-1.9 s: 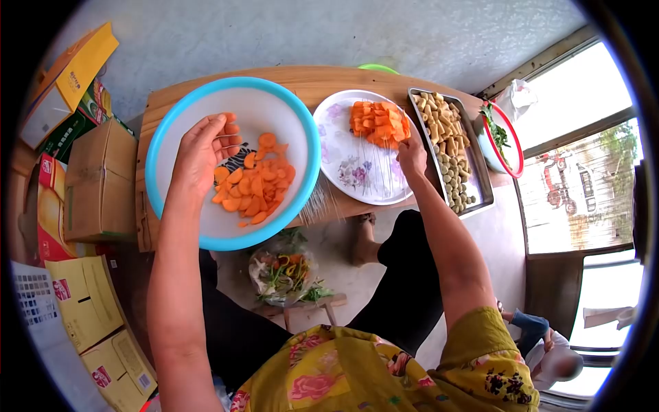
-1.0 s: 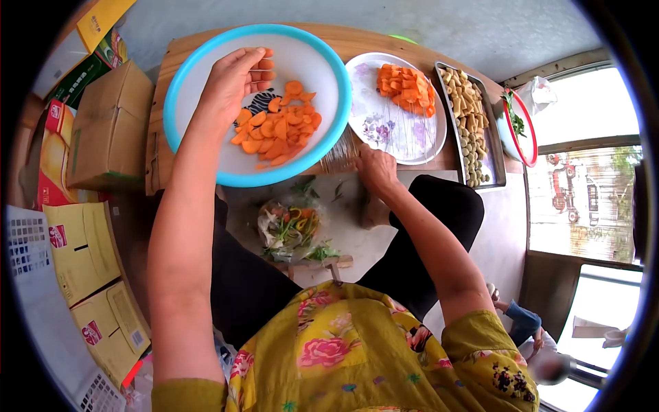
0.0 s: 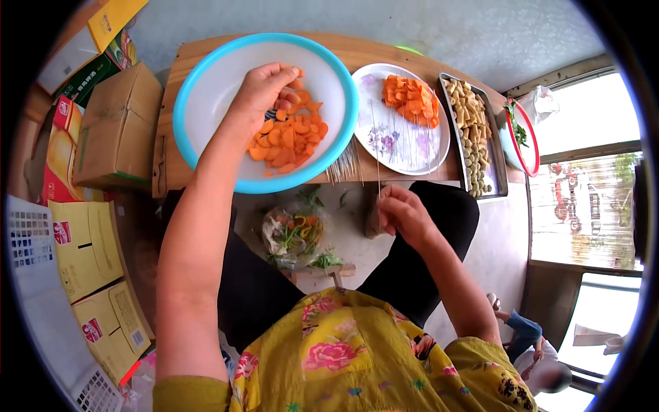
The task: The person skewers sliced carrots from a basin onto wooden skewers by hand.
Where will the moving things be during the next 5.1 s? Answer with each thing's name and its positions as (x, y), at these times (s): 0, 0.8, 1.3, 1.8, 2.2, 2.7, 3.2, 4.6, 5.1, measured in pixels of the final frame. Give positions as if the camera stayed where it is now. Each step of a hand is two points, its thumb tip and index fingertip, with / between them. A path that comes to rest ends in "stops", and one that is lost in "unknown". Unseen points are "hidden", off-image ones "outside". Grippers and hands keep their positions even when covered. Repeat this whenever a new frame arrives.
thin skewer: (379, 181) (322, 159) (349, 155) (366, 147) (372, 148) (358, 146) (353, 145) (344, 132) (348, 135)
round carrot slice: hidden hidden hidden hidden (273, 107) (291, 85) (293, 83) (308, 84) (305, 81)
left hand: (295, 68)/(302, 75) (300, 76)/(297, 82) (297, 75)/(298, 81) (273, 138)/(269, 130) (279, 117)/(277, 114) (286, 77)/(287, 77) (289, 73)/(291, 73) (311, 79)/(303, 78) (297, 74)/(301, 76)
right hand: (382, 201)/(382, 206) (338, 214)/(340, 209) (332, 102)/(322, 105) (349, 94)/(339, 95) (353, 93)/(344, 97) (329, 103)/(315, 102) (324, 104)/(309, 101) (324, 107)/(322, 97) (324, 106)/(320, 95)

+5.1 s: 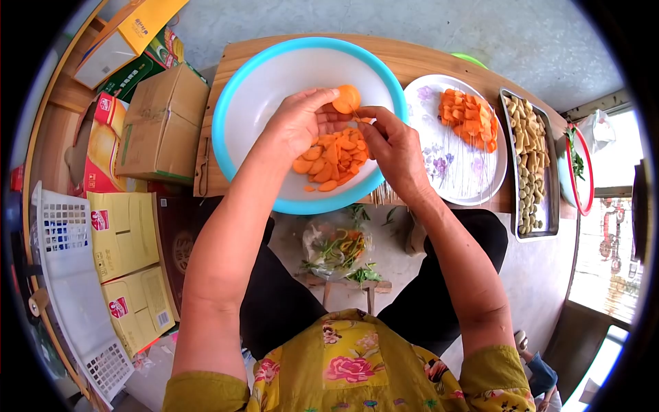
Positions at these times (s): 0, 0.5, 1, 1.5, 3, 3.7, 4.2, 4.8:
thin skewer: (389, 165) (387, 165) (385, 165) (375, 153) (397, 152) (385, 168) stops
round carrot slice: (346, 99) (345, 100) (345, 100) (327, 84) (369, 96) (348, 123) stops
left hand: (336, 91)/(342, 92) (335, 92)/(341, 92) (336, 92)/(343, 90) (316, 79)/(324, 81) (293, 129)/(297, 126) (309, 89)/(309, 86) (310, 83)/(311, 80) (314, 82)/(314, 79)
right hand: (364, 130)/(362, 116) (362, 128)/(358, 117) (359, 125)/(358, 117) (363, 130)/(361, 131) (380, 118)/(378, 123) (365, 138)/(365, 139) stops

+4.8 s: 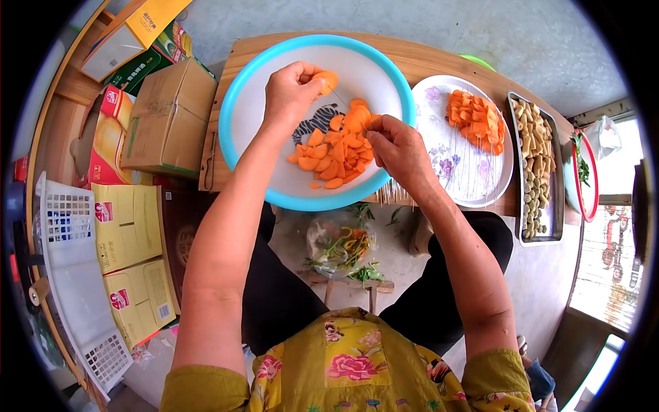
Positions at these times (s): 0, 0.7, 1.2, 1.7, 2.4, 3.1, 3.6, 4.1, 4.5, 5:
thin skewer: (389, 167) (390, 164) (389, 161) (390, 160) (390, 158) (391, 159) (384, 150) (394, 140) (406, 135) (409, 138)
round carrot slice: (356, 121) (356, 116) (355, 116) (355, 115) (355, 112) (357, 113) (345, 101) (365, 90) (381, 81) (386, 83)
round carrot slice: (325, 81) (332, 86) (329, 87) (327, 85) (326, 83) (329, 83) (333, 83) (354, 71) (370, 62) (376, 63)
left hand: (322, 79)/(323, 76) (323, 79)/(324, 77) (318, 78)/(320, 77) (316, 76)/(317, 72) (315, 74)/(313, 70) (318, 75)/(320, 70) (320, 75)/(325, 73) (327, 76)/(334, 75) (360, 164)/(372, 154) (337, 137)/(337, 134)
right hand: (372, 136)/(371, 136) (372, 132)/(370, 134) (372, 133)/(369, 134) (371, 132)/(369, 133) (372, 131)/(367, 131) (371, 129)/(366, 132) (368, 129)/(364, 132) (383, 120)/(377, 122) (397, 111)/(387, 113) (401, 112)/(391, 114)

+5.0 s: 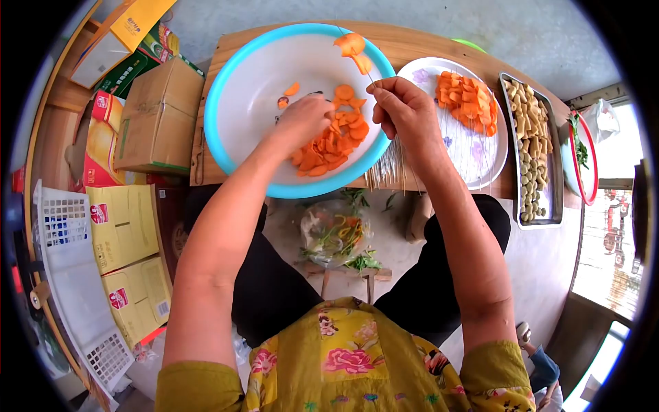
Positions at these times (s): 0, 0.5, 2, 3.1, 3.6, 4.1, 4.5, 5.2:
thin skewer: (389, 117) (393, 119) (369, 132) stops
round carrot slice: (361, 63) (363, 66) (336, 94) (334, 95) (333, 95) (325, 86) (324, 83) (337, 91)
round carrot slice: (350, 44) (352, 47) (322, 77) (318, 78) (320, 79) (313, 71) (315, 68) (327, 73)
round carrot slice: hidden hidden (294, 57) (298, 63) (304, 66) (305, 60) (304, 57) (309, 54)
left hand: (322, 123)/(321, 120) (356, 124)/(356, 117) (283, 52)/(288, 51) (284, 55)/(291, 54) (289, 59)/(297, 57) (300, 60)/(302, 56) (313, 62)/(313, 59) (333, 72)/(333, 68)
right hand: (379, 91)/(369, 94) (380, 94)/(375, 99) (360, 119)/(357, 122) (358, 119)/(354, 120) (355, 120)/(351, 119) (349, 118)/(345, 118) (351, 120)/(347, 118) (352, 112)/(347, 113)

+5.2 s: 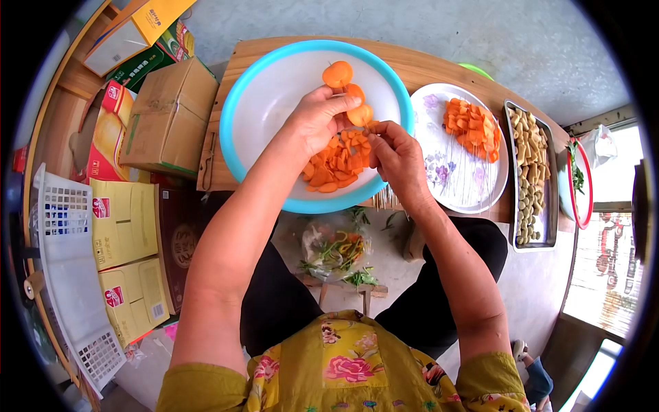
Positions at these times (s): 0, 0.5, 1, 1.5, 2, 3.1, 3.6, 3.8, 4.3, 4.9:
thin skewer: (383, 152) (380, 153) (382, 154) (388, 152) (408, 147) (412, 151) (410, 152) (409, 153) stops
round carrot slice: (359, 114) (357, 118) (361, 119) (370, 114) (392, 104) (399, 109) (395, 110) (395, 111) (390, 110) (387, 113)
round carrot slice: (352, 96) (349, 100) (356, 100) (362, 97) (385, 85) (393, 90) (390, 90) (389, 92) (384, 92) (380, 95)
round carrot slice: (337, 74) (335, 76) (343, 81) (348, 76) (374, 64) (380, 68) (377, 69) (375, 70) (369, 71) (365, 74)
left hand: (358, 95)/(357, 90) (341, 78)/(349, 80) (362, 94)/(362, 89) (368, 99)/(362, 89) (339, 140)/(345, 132) (320, 143)/(323, 139) (318, 162)/(321, 157) (321, 153)/(325, 150) (330, 182)/(321, 181) (331, 146)/(335, 145)
right hand: (372, 135)/(367, 136) (369, 138)/(363, 139) (370, 135)/(365, 137) (380, 129)/(376, 135) (399, 120)/(393, 126) (408, 126)/(399, 130) (404, 127)/(399, 133) (402, 127)/(398, 134) (399, 127)/(392, 132) (397, 129)/(393, 135)

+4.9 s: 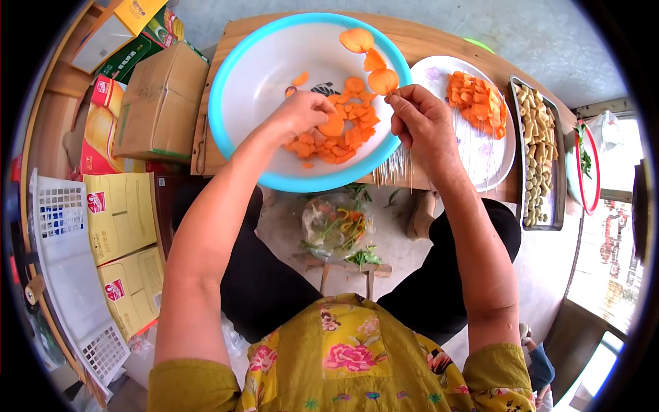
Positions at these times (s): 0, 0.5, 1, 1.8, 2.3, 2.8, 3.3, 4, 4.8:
thin skewer: (404, 126) (390, 132) (379, 140) (389, 137) (383, 131) (377, 132) (380, 131) (379, 131) (392, 130)
round carrot slice: (383, 81) (367, 93) (357, 97) (368, 93) (363, 88) (357, 89) (363, 86) (361, 86) (373, 78)
round carrot slice: (374, 62) (355, 76) (349, 78) (359, 73) (353, 66) (347, 67) (352, 64) (345, 62) (365, 59)
round carrot slice: (356, 40) (339, 55) (334, 59) (345, 53) (338, 46) (334, 48) (333, 38) (330, 41) (353, 40)
round carrot slice: (331, 124) (315, 69) hidden hidden hidden hidden hidden hidden hidden
left hand: (325, 120)/(330, 119) (308, 67)/(311, 63) (314, 58)/(323, 55) (326, 61)/(331, 62) (345, 60)/(345, 53) (337, 53)/(341, 56) (349, 58)/(354, 61) (359, 75)/(360, 71) (347, 61)/(355, 65)
right hand: (394, 98)/(390, 105) (381, 107)/(380, 117) (371, 112)/(370, 118) (379, 111)/(377, 119) (372, 104)/(371, 111) (370, 108)/(370, 112) (372, 104)/(372, 110) (370, 106)/(369, 108) (387, 109)/(385, 111)

